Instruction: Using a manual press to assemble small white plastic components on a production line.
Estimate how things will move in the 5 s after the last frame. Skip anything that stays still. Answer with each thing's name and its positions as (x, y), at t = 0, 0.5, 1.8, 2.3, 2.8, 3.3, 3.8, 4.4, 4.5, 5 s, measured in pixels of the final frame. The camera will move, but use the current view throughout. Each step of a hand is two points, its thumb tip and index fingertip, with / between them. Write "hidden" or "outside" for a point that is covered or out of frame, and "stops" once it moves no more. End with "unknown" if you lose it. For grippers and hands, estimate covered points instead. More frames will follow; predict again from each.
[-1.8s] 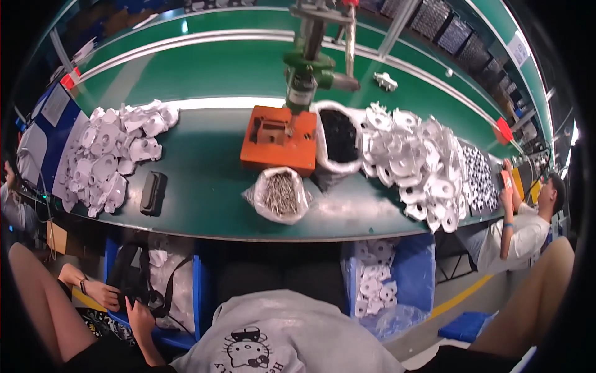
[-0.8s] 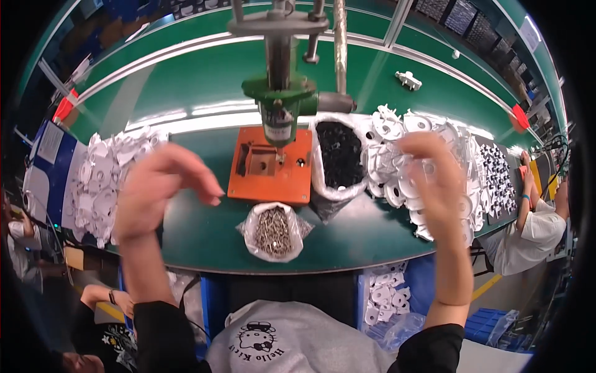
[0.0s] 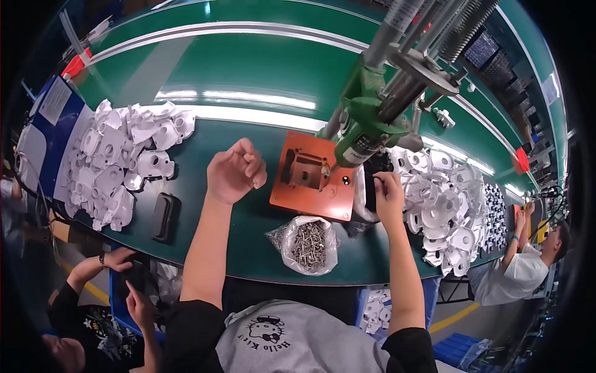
small black round cap: hidden (322, 225) (380, 192) hidden hidden hidden hidden hidden hidden hidden
white plastic housing with tube: (155, 165) (155, 165) (155, 165) (155, 165) (166, 163) (204, 199) (339, 272) (331, 284) (330, 287) (334, 282)
white plastic plate with prongs: hidden hidden hidden hidden (415, 188) (380, 246) (350, 272) (345, 281) stops
left hand: (226, 150)/(246, 153) (284, 215)/(296, 194) (304, 205)/(311, 198) (214, 168)/(217, 158) (166, 157)/(155, 150) (196, 209)/(187, 199) (329, 290)/(336, 277) (330, 301)/(327, 284) (330, 304)/(331, 289) (336, 300)/(336, 286)
right hand: (377, 180)/(376, 175) (324, 226)/(330, 217) (379, 201)/(386, 183) (413, 202)/(417, 173) (411, 197)/(419, 175) (388, 253)/(385, 231) (351, 282)/(345, 252) (346, 283)/(340, 264) (347, 282)/(338, 268) (349, 279)/(337, 267)

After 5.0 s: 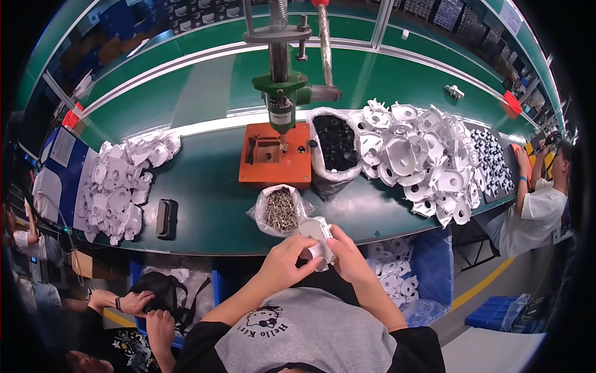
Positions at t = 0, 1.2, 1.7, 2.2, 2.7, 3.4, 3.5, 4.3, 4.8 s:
white plastic housing with tube: (313, 242) (309, 232) (272, 145) stops
white plastic plate with prongs: (324, 239) (316, 241) (281, 153) (285, 154) stops
small black round cap: hidden hidden hidden hidden hidden (309, 138) (300, 142) (286, 149) (285, 149)
left hand: (316, 259)/(312, 243) (296, 248)/(299, 231) (264, 161)/(266, 151) (273, 162)/(273, 153) stops
right hand: (326, 237)/(315, 229) (337, 237)/(310, 256) (383, 220)/(380, 218) (375, 223)/(373, 220) (360, 203)/(359, 196) (310, 141)/(310, 135) (300, 142)/(299, 137) (290, 171)/(287, 153) (289, 215)/(287, 212)

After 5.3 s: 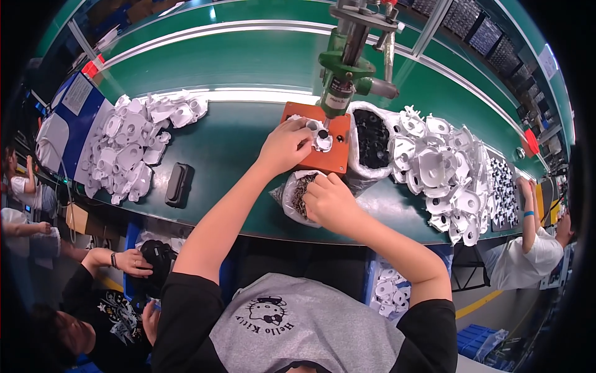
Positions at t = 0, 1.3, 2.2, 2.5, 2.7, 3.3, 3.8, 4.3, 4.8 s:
white plastic housing with tube: (313, 130) (312, 124) (314, 106) (324, 107) (325, 110) (328, 119) (313, 109) (315, 30) (315, 30)
white plastic plate with prongs: (322, 144) (322, 145) (322, 147) (329, 147) (325, 147) (321, 145) (311, 133) hidden hidden
left hand: (308, 144)/(306, 140) (309, 146)/(306, 141) (309, 148)/(309, 143) (303, 148)/(302, 144) (306, 149)/(304, 143) (309, 147)/(305, 123) (302, 122)/(291, 111) (296, 110)/(284, 91) (287, 128)/(279, 110)
right hand: (309, 206)/(311, 203) (331, 134)/(331, 134) (402, 6)/(389, 8) outside (374, 257)/(388, 247) (402, 24)/(389, 22) (426, 171)/(432, 155) (413, 175)/(419, 160) (329, 151)/(331, 137)

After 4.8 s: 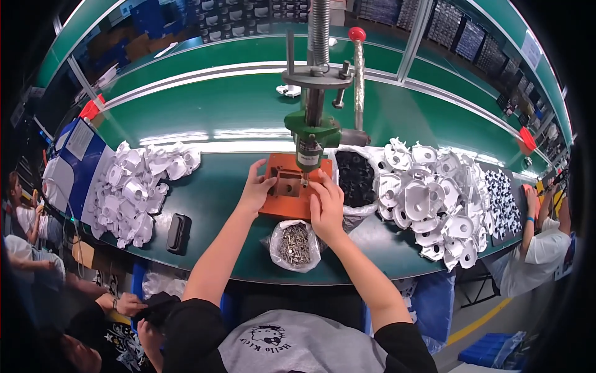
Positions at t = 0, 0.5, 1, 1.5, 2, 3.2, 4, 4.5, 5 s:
manual press with orange base: (309, 151) (320, 150) (313, 151) (300, 148) (305, 150) (312, 144) (308, 134) (308, 134) (304, 141)
black rectangular case: (179, 233) (179, 233) (179, 233) (179, 233) (179, 233) (179, 233) (179, 233) (187, 223) (200, 213)
left hand: (274, 177)/(266, 159) (281, 180)/(271, 162) (276, 184)/(266, 165) (266, 183)/(257, 163) (265, 183)/(251, 170) (272, 160)/(272, 166) (228, 196)/(225, 189) (189, 223)/(173, 214) (275, 173)/(261, 159)
right hand: (313, 198)/(313, 184) (330, 194)/(326, 180) (328, 195)/(322, 181) (313, 192)/(323, 171) (312, 186)/(326, 164) (309, 100)/(294, 116) (346, 155)/(336, 154) (397, 224)/(392, 220) (306, 191)/(319, 170)

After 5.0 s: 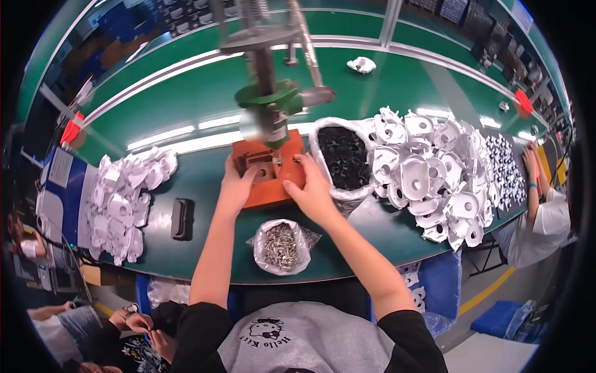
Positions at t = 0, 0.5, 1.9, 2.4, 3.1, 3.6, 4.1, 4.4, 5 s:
manual press with orange base: (273, 129) (255, 137) (267, 135) stops
white plastic housing with tube: hidden hidden hidden (154, 170) (146, 183) (166, 208) (188, 234) (292, 269) (302, 271)
white plastic plate with prongs: hidden hidden (414, 176) (402, 189) (380, 228) (382, 221) (379, 231) (303, 271) (313, 270)
left hand: (253, 164)/(238, 150) (239, 179)/(230, 156) (193, 216)/(174, 205) (168, 175)/(154, 165) (155, 192)/(149, 190) (166, 213)/(152, 200) (179, 235)/(176, 228) (290, 274)/(287, 258) (301, 274)/(299, 262)
right hand: (288, 181)/(300, 155) (273, 193)/(288, 167) (407, 180)/(417, 156) (412, 181)/(422, 160) (389, 247)/(386, 239) (376, 230)/(386, 214) (371, 241)/(386, 213) (298, 296)/(303, 245) (308, 290)/(314, 243)

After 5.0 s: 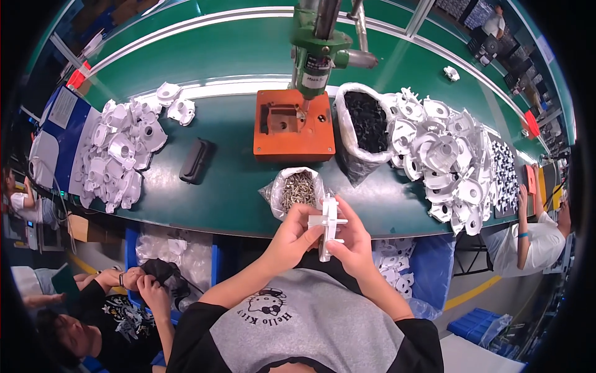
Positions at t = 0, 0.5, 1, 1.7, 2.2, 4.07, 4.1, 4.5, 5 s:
white plastic housing with tube: (320, 224) (312, 221) (298, 192) (287, 115) (296, 112) stops
white plastic plate with prongs: (332, 224) (322, 225) (308, 192) (297, 123) (309, 120) (305, 126) stops
small black round cap: hidden hidden hidden hidden hidden (324, 108) (318, 110) (306, 115) (305, 116)
left hand: (319, 227)/(317, 215) (311, 221)/(309, 209) (301, 215)/(290, 185) (273, 124)/(277, 117) (285, 128)/(288, 121) (289, 132)/(286, 125) stops
right hand: (325, 244)/(335, 196) (316, 247)/(324, 202) (303, 226)/(322, 177) (373, 208)/(369, 197) (369, 204)/(365, 193) (331, 110)/(332, 107) (323, 111)/(325, 108) (311, 118)/(310, 115) (323, 137)/(322, 126)

